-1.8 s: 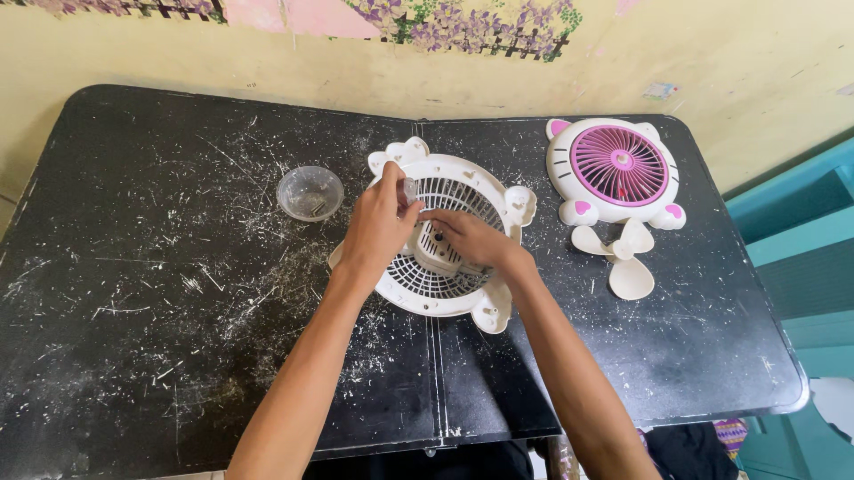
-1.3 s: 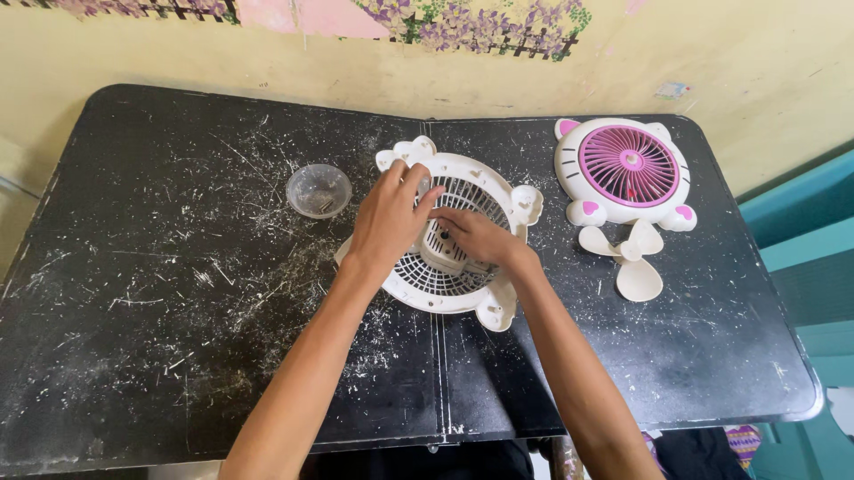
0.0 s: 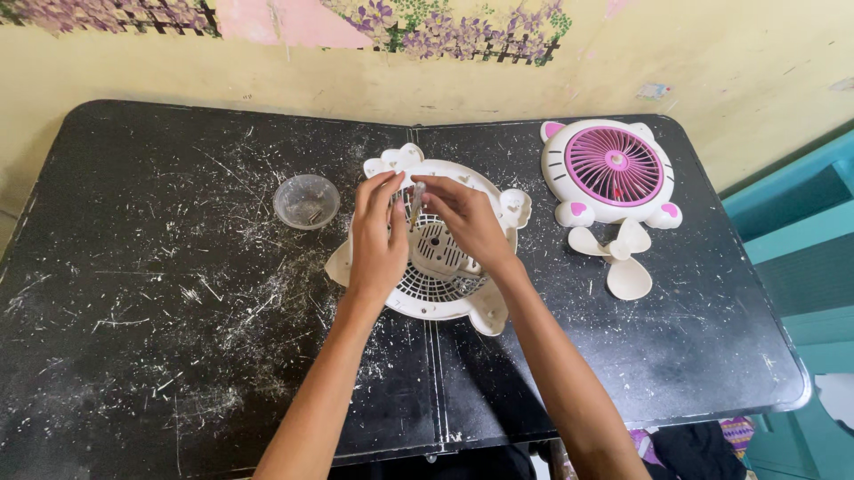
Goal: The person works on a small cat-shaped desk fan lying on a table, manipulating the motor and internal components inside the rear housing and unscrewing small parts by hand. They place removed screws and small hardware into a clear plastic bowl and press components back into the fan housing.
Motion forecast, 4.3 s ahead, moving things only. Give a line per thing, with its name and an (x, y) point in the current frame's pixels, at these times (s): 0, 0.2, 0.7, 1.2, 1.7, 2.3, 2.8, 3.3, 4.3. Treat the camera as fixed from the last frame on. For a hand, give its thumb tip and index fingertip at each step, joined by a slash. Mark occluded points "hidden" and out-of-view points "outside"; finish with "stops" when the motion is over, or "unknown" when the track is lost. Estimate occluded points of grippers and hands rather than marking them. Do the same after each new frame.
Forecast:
left hand: (399, 202)/(403, 174) (419, 228)/(409, 195) (409, 214)/(414, 199) (422, 198)/(418, 191) (413, 187)/(408, 180) (422, 196)/(421, 181) (419, 202)/(410, 195) (410, 203)/(408, 191) (423, 195)/(430, 173)
right hand: (424, 197)/(413, 177) (426, 201)/(421, 178) (429, 206)/(426, 183) (421, 211)/(422, 197) (416, 222)/(415, 194) (416, 283)/(414, 214) (421, 286)/(424, 198) (425, 281)/(420, 196) (416, 269)/(429, 222)

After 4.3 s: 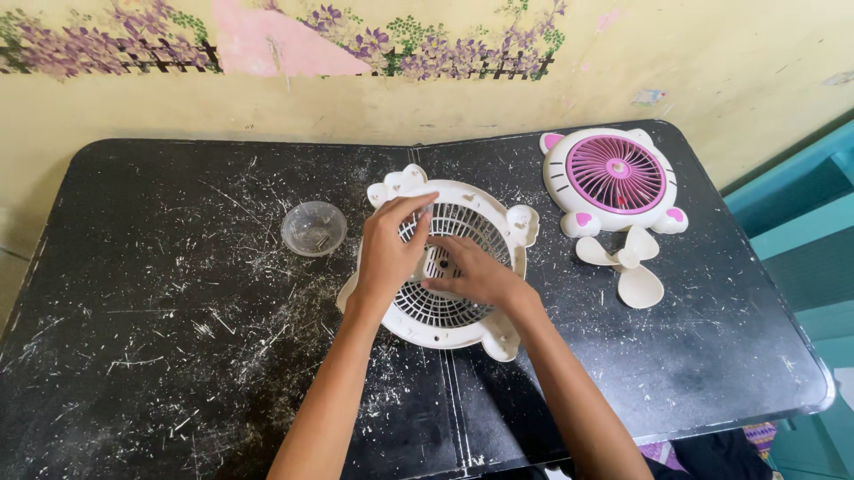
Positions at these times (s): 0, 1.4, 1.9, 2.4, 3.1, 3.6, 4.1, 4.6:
right hand: (425, 287)/(435, 239) (433, 294)/(430, 242) (434, 296)/(429, 245) (433, 295)/(431, 242) (433, 264)/(438, 211) (430, 296)/(451, 196) stops

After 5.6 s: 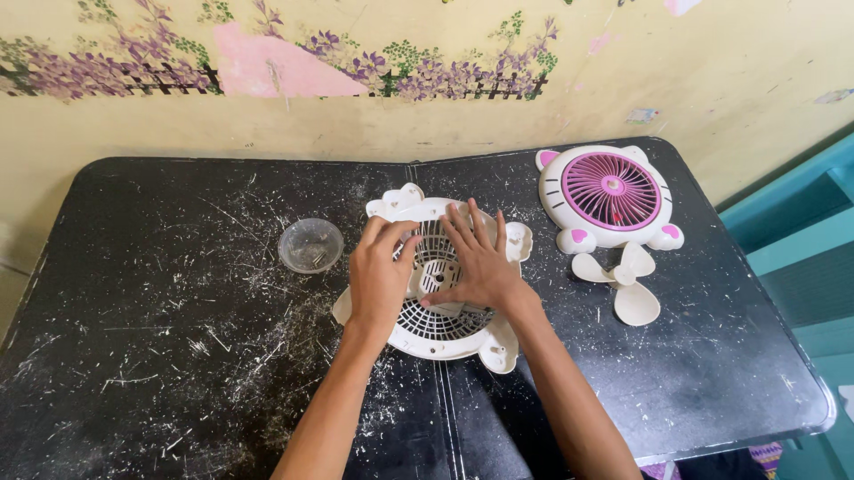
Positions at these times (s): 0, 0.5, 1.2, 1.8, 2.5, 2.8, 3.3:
left hand: (419, 240)/(416, 224) (425, 245)/(439, 225) (434, 235)/(430, 217) (427, 231)/(429, 214) (437, 242)/(452, 226) (440, 242)/(443, 223) (428, 243)/(443, 222)

